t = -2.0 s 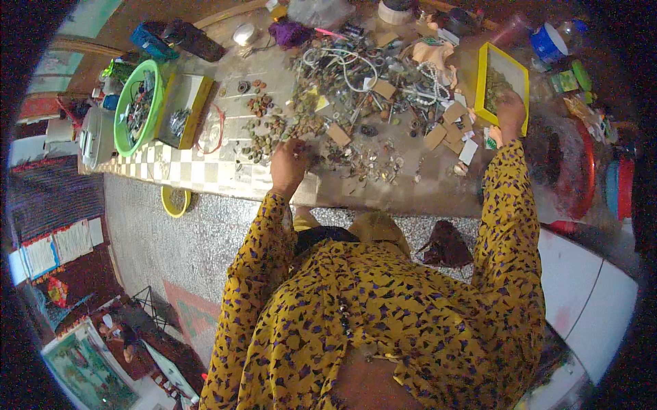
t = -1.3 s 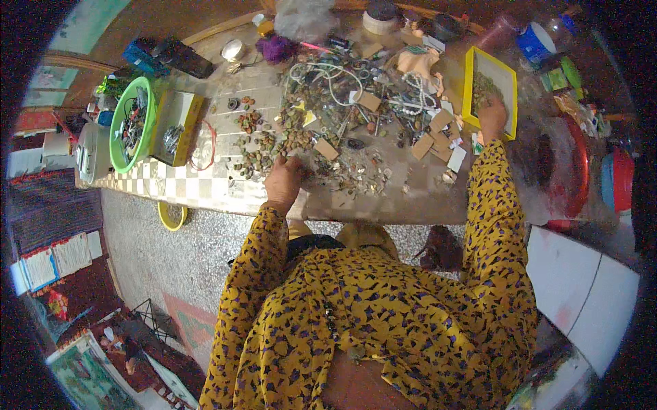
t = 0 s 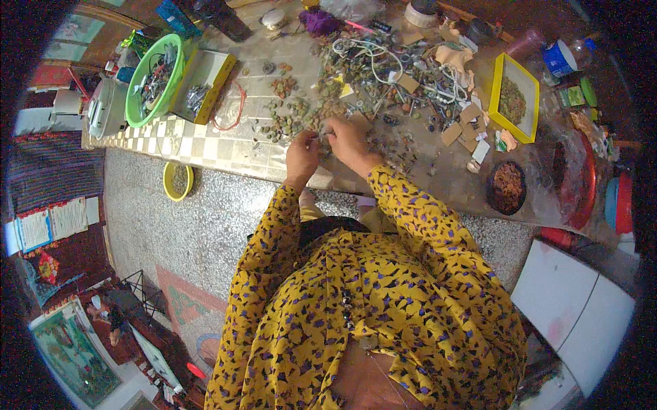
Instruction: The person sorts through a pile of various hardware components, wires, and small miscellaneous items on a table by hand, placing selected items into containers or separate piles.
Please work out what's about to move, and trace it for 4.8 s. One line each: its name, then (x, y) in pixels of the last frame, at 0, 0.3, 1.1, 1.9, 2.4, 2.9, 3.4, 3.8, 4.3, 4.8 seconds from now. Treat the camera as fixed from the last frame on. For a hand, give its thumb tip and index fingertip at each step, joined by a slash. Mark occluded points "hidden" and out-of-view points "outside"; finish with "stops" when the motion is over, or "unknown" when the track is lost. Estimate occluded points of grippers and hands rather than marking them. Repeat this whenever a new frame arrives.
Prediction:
small metal hardware piece: (321, 134) (324, 144) (178, 116) (156, 84) hidden hidden hidden hidden hidden hidden
left hand: (317, 139)/(315, 136) (318, 137)/(318, 141) (175, 110)/(178, 109) (159, 85)/(160, 84) (156, 89)/(155, 84) (270, 81)/(272, 79) (290, 83)/(292, 75) (290, 96)/(291, 87) (286, 114)/(290, 112) (291, 118)/(294, 116)
right hand: (331, 136)/(331, 128) (333, 145)/(335, 137) (337, 160)/(338, 140) (342, 160)/(347, 140) (341, 159)/(349, 139) (344, 159)/(355, 141) (341, 155)/(352, 136) (341, 154)/(351, 136) (346, 153)/(353, 135) (329, 128)/(338, 107)

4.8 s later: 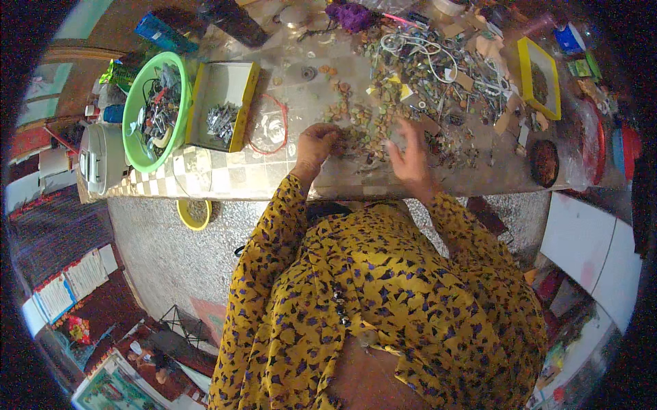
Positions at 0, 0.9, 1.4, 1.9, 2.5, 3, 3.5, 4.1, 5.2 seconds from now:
bunch of small reddish-brown pieces: hidden (368, 127) (354, 135) (381, 135) hidden hidden hidden hidden hidden
bunch of small reddish-brown pieces: hidden hidden hidden hidden hidden hidden hidden (333, 84) (368, 91)
left hand: (336, 134)/(338, 131) (339, 132)/(339, 130) (349, 138)/(350, 134) (350, 149)/(349, 144) (332, 145)/(333, 139) (331, 144)/(334, 140) (322, 150)/(319, 147) (324, 157)/(320, 154) (324, 155)/(320, 152)
right hand: (392, 144)/(399, 120) (368, 127)/(369, 122) (357, 136)/(355, 133) (386, 137)/(385, 135) (539, 167)/(546, 169) (544, 159)/(551, 162) (508, 99)/(516, 96) (345, 93)/(334, 86) (372, 82)/(368, 84)

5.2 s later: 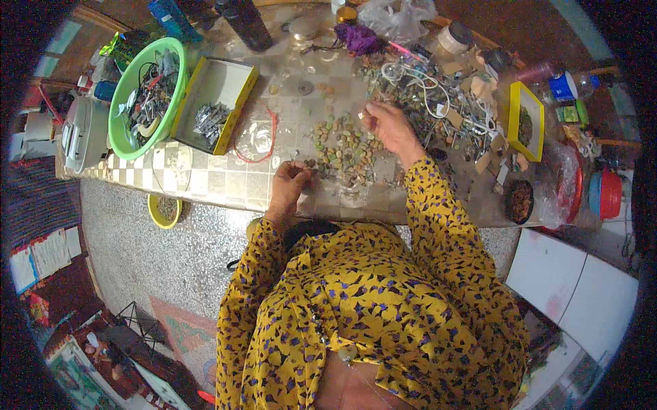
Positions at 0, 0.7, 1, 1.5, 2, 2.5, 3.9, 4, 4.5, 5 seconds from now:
bunch of small reddish-brown pieces: (364, 116) (345, 116) (337, 118) (333, 141) (326, 173) (361, 168) hidden hidden hidden hidden
left hand: (308, 173)/(305, 169) (306, 172)/(304, 171) (306, 173)/(304, 171) (310, 170)/(315, 164) (315, 165)/(331, 164) (325, 175)/(329, 168) (319, 175)/(323, 168) (318, 175)/(321, 167) (325, 176)/(326, 170) (332, 179)/(337, 178)
right hand: (370, 107)/(366, 109) (344, 113)/(346, 110) (340, 120)/(338, 117) (332, 143)/(337, 141) (330, 177)/(328, 169) (366, 175)/(365, 162) (524, 191)/(529, 198) (527, 189)/(532, 196) (393, 161)/(395, 144) (348, 184)/(347, 178)

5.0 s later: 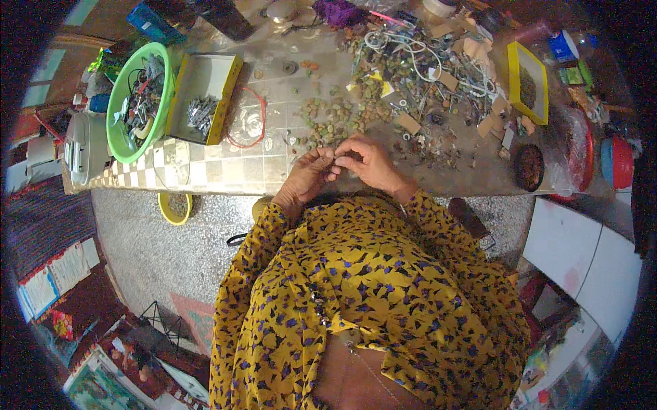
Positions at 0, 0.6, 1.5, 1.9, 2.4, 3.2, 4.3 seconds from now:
small reddish-brown piece: (335, 160) (369, 150) (413, 148) hidden hidden hidden hidden
left hand: (328, 155)/(333, 154) (327, 159)/(334, 153) (324, 158)/(323, 157) (322, 154)/(327, 152) (314, 150)/(328, 151) (324, 159)/(334, 145) (316, 165)/(319, 159)
right hand: (343, 158)/(341, 152) (373, 147)/(367, 148) (423, 140)/(416, 141) (505, 152)/(505, 150) (527, 159)/(530, 164) (414, 122)/(416, 108) (349, 109)/(348, 106)

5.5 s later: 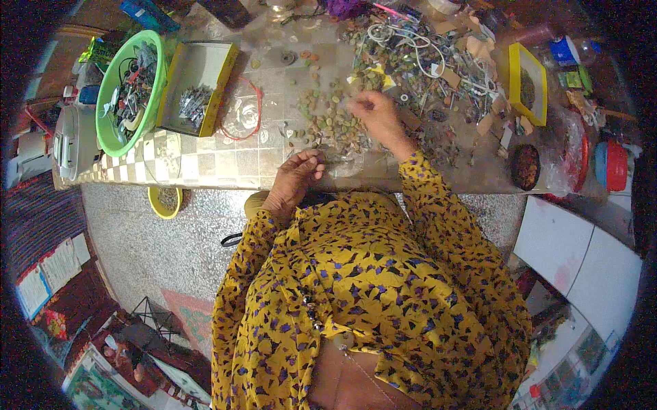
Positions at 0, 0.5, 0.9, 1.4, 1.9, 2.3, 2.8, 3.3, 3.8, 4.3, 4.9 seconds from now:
bunch of small reddish-brown pieces: (351, 105) (378, 115) (418, 124) hidden hidden hidden hidden hidden hidden hidden hidden
bunch of small reddish-brown pieces: hidden hidden hidden hidden hidden hidden hidden hidden (349, 92) (327, 111) (321, 105)
right hand: (353, 106)/(355, 106) (381, 103)/(377, 112) (427, 116)/(419, 117) (509, 159)/(500, 163) (526, 163)/(526, 167) (527, 158)/(532, 159) (449, 111)/(457, 93) (353, 96)/(349, 91) (350, 92)/(355, 90) (328, 111)/(330, 107) (321, 106)/(324, 103)

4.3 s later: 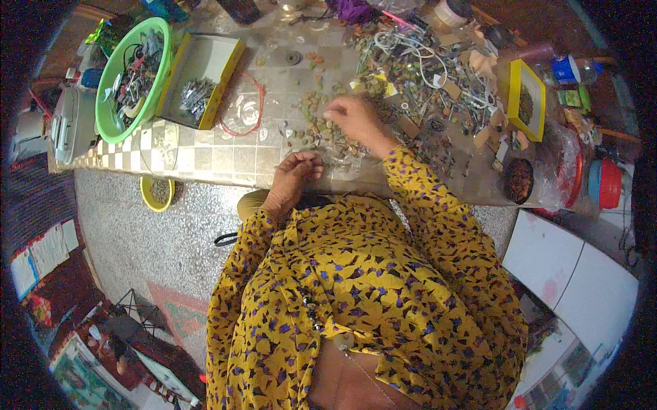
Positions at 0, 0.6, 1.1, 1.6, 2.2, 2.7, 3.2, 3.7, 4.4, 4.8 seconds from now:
bunch of small reddish-brown pieces: (328, 114) (323, 107) (339, 120) (318, 134) (345, 133) (347, 133) (358, 133) (433, 148) hidden hidden
left hand: (310, 162)/(313, 157) (306, 160)/(310, 157) (276, 147)/(278, 144) (291, 145)/(285, 141) (294, 148)/(290, 148) (300, 151)/(306, 146) (310, 154)/(318, 146) (310, 153)/(316, 149) (310, 142)/(322, 141) (312, 148)/(325, 135)
right hand: (329, 114)/(332, 110) (323, 108)/(326, 106) (337, 117)/(336, 118) (323, 140)/(320, 135) (347, 127)/(346, 126) (363, 116)/(343, 114) (364, 128)/(351, 117) (441, 138)/(431, 136) (519, 174)/(518, 176) (521, 165)/(524, 165)

